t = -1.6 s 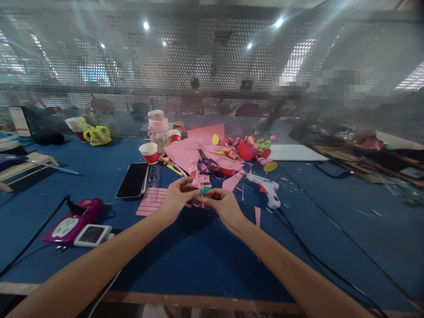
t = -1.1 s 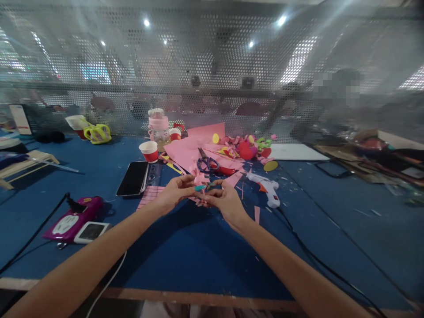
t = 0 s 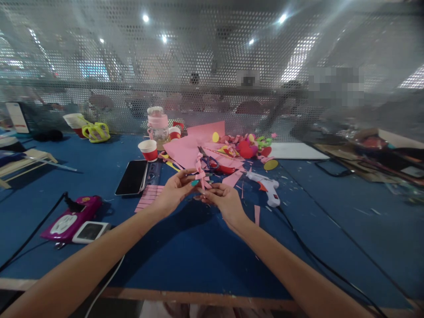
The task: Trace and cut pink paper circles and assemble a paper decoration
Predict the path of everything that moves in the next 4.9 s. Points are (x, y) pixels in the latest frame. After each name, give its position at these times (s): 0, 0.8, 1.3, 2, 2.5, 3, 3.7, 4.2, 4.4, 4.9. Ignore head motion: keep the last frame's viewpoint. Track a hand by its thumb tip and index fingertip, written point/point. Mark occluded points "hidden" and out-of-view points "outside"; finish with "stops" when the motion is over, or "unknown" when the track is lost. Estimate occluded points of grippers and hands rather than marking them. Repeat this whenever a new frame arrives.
pink paper strip decoration: (201, 178) (201, 181) (197, 183) (210, 191) (207, 185) (203, 178) (200, 177) stops
white hot glue gun: (267, 185) (267, 185) (267, 185) (267, 185) (267, 185) (267, 185) (267, 176) (262, 162) (239, 168) (222, 175)
left hand: (198, 184)/(196, 171) (202, 190)/(199, 185) (198, 184)/(194, 183) (210, 199)/(208, 199) (208, 200)/(205, 192) (203, 190)/(197, 178) (199, 188)/(193, 176) stops
right hand: (202, 191)/(207, 187) (201, 193)/(206, 189) (197, 198)/(201, 194) (213, 174)/(214, 170) (209, 169)/(211, 166) (263, 182)/(291, 180) (262, 178)/(269, 190) (256, 171)/(261, 174) (235, 181)/(246, 175) (231, 186)/(231, 184)

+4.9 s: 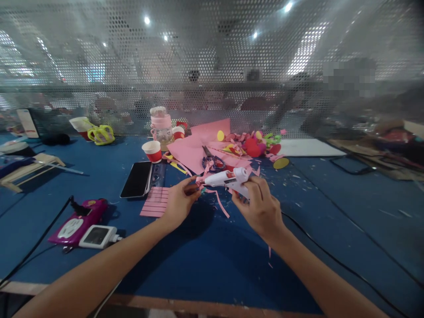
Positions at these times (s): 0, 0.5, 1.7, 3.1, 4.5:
white hot glue gun: (231, 179) (225, 182) (224, 184) (303, 190) (303, 190)
right hand: (239, 189)/(240, 186) (238, 191)/(234, 191) (235, 191)/(236, 196) (246, 173)/(247, 174) (214, 188)/(221, 191)

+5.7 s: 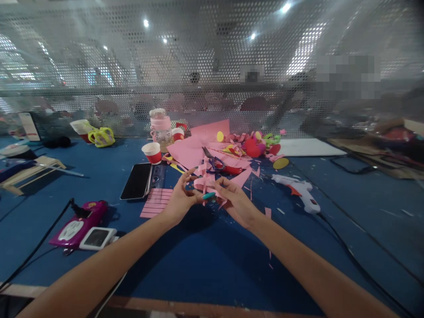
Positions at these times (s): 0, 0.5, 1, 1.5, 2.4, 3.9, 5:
pink paper strip decoration: (206, 180) (207, 182) (212, 188) (212, 186) (210, 185) (205, 180) (207, 179)
left hand: (208, 197)/(196, 169) (208, 198)/(196, 168) (213, 205)/(207, 172) (210, 206)/(217, 190) (209, 194)/(200, 186) (205, 190)/(196, 179) (208, 193)/(199, 176)
right hand: (214, 184)/(220, 190) (222, 179)/(224, 192) (216, 182)/(218, 176) (214, 181)/(219, 181) (220, 176)/(224, 174) (209, 198)/(207, 174) (212, 192)/(207, 179)

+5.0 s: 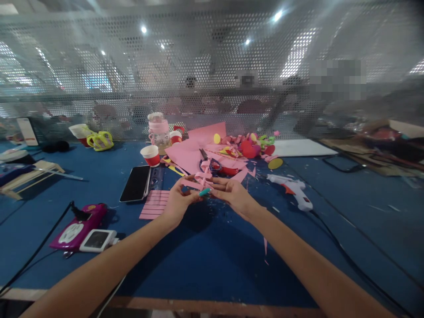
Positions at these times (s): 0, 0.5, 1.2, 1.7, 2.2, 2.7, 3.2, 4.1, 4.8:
pink paper strip decoration: (203, 179) (202, 182) (205, 186) (207, 187) (213, 186) (201, 174) (197, 172) stops
white hot glue gun: (294, 188) (294, 188) (294, 188) (294, 188) (294, 188) (294, 188) (273, 182) (220, 168) (221, 169)
left hand: (204, 192)/(196, 177) (200, 186)/(198, 181) (205, 193)/(198, 176) (207, 199)/(197, 176) (210, 199)/(206, 206) (201, 188)/(200, 191) (199, 187)/(200, 190) (200, 190)/(201, 194) (201, 190)/(202, 194)
right hand: (209, 192)/(204, 179) (207, 192)/(202, 179) (210, 184)/(214, 184) (212, 180)/(217, 185) (210, 181)/(213, 180) (278, 186)/(313, 190) unknown

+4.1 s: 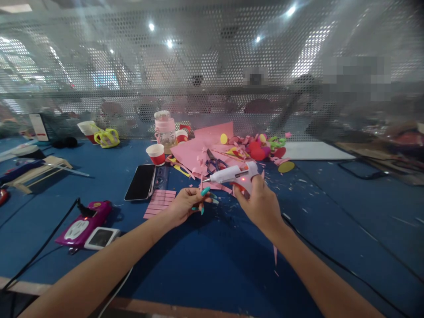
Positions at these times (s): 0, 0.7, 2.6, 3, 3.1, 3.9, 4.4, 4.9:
pink paper strip decoration: (203, 171) (203, 172) (205, 175) (207, 175) (208, 175) (224, 191) stops
white hot glue gun: (239, 175) (239, 175) hidden (295, 200) stops
left hand: (207, 193)/(207, 197) (208, 193)/(208, 197) (209, 194)/(208, 198) (208, 194)/(209, 200) (208, 196)/(210, 202) (220, 216)/(217, 221) (213, 211)/(231, 211) (218, 221)/(227, 223)

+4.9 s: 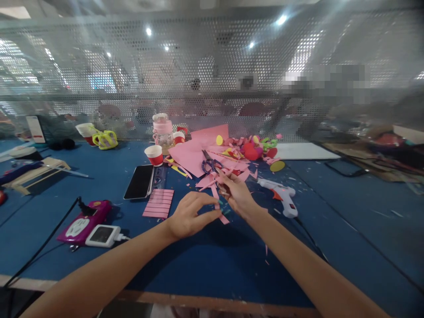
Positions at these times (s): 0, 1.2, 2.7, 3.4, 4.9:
pink paper strip decoration: (216, 185) (210, 181) (210, 184) (210, 183) (207, 178)
left hand: (214, 214)/(221, 215) (202, 186)/(194, 189) (199, 183)/(187, 175) (188, 176)/(189, 177) (211, 196)/(208, 202)
right hand: (219, 173)/(223, 177) (211, 169)/(212, 174) (210, 171)/(211, 175) (215, 169)/(219, 175) (209, 191)/(212, 175)

